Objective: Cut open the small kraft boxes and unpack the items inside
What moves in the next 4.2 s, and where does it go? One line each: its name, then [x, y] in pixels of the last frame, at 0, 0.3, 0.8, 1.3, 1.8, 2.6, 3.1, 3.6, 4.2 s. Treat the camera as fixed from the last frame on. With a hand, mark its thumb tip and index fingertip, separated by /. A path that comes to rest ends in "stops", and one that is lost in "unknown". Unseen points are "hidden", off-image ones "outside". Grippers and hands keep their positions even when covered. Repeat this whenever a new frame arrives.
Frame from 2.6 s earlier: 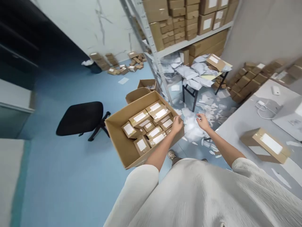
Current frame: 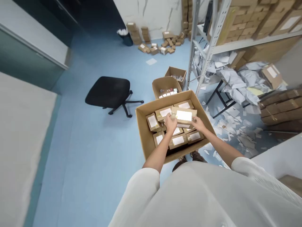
small kraft box with white label: [184, 117] [196, 110] [238, 124] [273, 155] [282, 169] [290, 179] stops
left hand: [175, 119]/[170, 113] [185, 113]/[181, 102] [227, 122]/[231, 113] [264, 150]/[268, 144] [274, 165]/[280, 158] [257, 152]/[262, 149] [216, 132]/[217, 128] [181, 126]/[181, 122] [167, 125]/[165, 120]
right hand: [191, 122]/[191, 118] [204, 118]/[205, 113] [245, 137]/[247, 132] [283, 171]/[285, 165] [290, 184]/[292, 180] [275, 167]/[272, 161] [233, 137]/[229, 132] [197, 124]/[194, 121] [182, 122]/[180, 120]

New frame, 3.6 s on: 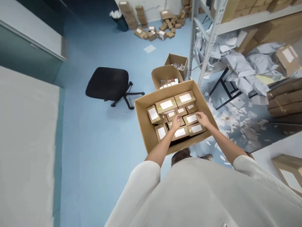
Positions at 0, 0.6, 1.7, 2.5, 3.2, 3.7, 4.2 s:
small kraft box with white label: [166, 105] [166, 105] [168, 112] [239, 114] [287, 148] outside outside
left hand: [181, 119]/[181, 116] [167, 118]/[165, 113] [163, 120]/[159, 115] [223, 113]/[223, 102] [267, 136]/[273, 130] [286, 149]/[292, 143] [287, 156]/[294, 154]
right hand: [197, 117]/[194, 114] [182, 115]/[180, 113] [178, 113]/[177, 112] [249, 127]/[248, 125] [290, 163]/[287, 161] outside outside

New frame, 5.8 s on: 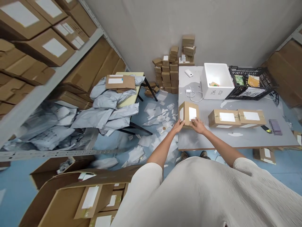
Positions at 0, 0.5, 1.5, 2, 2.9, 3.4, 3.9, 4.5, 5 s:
small kraft box with white label: [225, 119] [225, 119] [224, 116] [216, 115] [206, 115] [205, 112] [204, 112] [201, 112] [200, 111]
left hand: [184, 121]/[182, 120] [181, 122]/[180, 116] [216, 123]/[217, 117] [211, 119]/[209, 112] [193, 125]/[192, 116] [191, 123]/[193, 115] [191, 123]/[192, 115] [190, 123]/[193, 115] [214, 119]/[215, 114]
right hand: [191, 125]/[191, 121] [194, 126]/[193, 121] [221, 115]/[223, 111] [218, 115]/[221, 115] [204, 126]/[203, 113] [204, 123]/[202, 110] [201, 122]/[199, 111] [196, 124]/[194, 115] [224, 116]/[223, 112]

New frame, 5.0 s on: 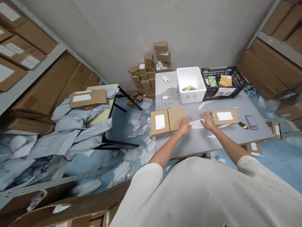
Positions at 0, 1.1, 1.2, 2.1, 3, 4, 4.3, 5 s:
small kraft box with white label: [225, 118] [210, 110] [206, 112] [198, 114] [198, 114] [221, 117] [222, 116] [216, 119]
left hand: [190, 126]/[191, 119] [202, 116]/[195, 106] [200, 117]/[192, 108] [192, 124]/[188, 119] [195, 121]/[193, 115] [218, 124]/[216, 120] [217, 120]/[215, 116] [211, 123]/[202, 116]
right hand: [201, 120]/[201, 115] [218, 113]/[219, 108] [214, 118]/[213, 114] [203, 121]/[203, 116] [205, 121]/[204, 123] [230, 124]/[229, 121] [227, 126]/[225, 123] [227, 116]/[226, 113]

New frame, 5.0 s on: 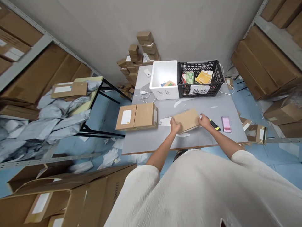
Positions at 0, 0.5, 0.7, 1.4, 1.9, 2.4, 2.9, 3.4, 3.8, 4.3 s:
black and yellow utility knife: [214, 125] [214, 125] [214, 125] [214, 125] [214, 125] [210, 122] [210, 120] [203, 108] [186, 116] [185, 116]
left hand: [180, 124]/[173, 116] [179, 116]/[174, 113] [178, 115]/[172, 111] [179, 124]/[176, 114] [186, 126]/[186, 119] [184, 124]/[185, 119] [184, 124]/[185, 119] [183, 126]/[186, 120] [180, 128]/[185, 121] [180, 128]/[185, 122]
right hand: [199, 118]/[201, 114] [198, 113]/[201, 111] [201, 113]/[204, 111] [200, 121]/[200, 118] [203, 122]/[202, 122] [212, 126]/[211, 123] [213, 126]/[212, 122] [204, 110]/[204, 110] [188, 118]/[186, 116] [187, 117]/[186, 116]

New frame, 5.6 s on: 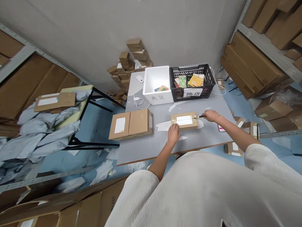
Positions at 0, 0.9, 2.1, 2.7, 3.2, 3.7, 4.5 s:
black and yellow utility knife: [201, 117] [206, 117] [199, 118] [208, 121] [203, 122] [202, 121] [195, 114]
left hand: [177, 131]/[180, 124] [186, 125]/[187, 121] [190, 128]/[191, 121] [189, 121]/[190, 115] [188, 120]/[190, 115] [188, 121]/[190, 113] [187, 126]/[185, 118]
right hand: [204, 117]/[203, 118] [208, 119]/[207, 120] [202, 118]/[201, 119] [207, 121]/[207, 122] [205, 124]/[203, 120] [203, 123]/[201, 119] [196, 117]/[195, 114]

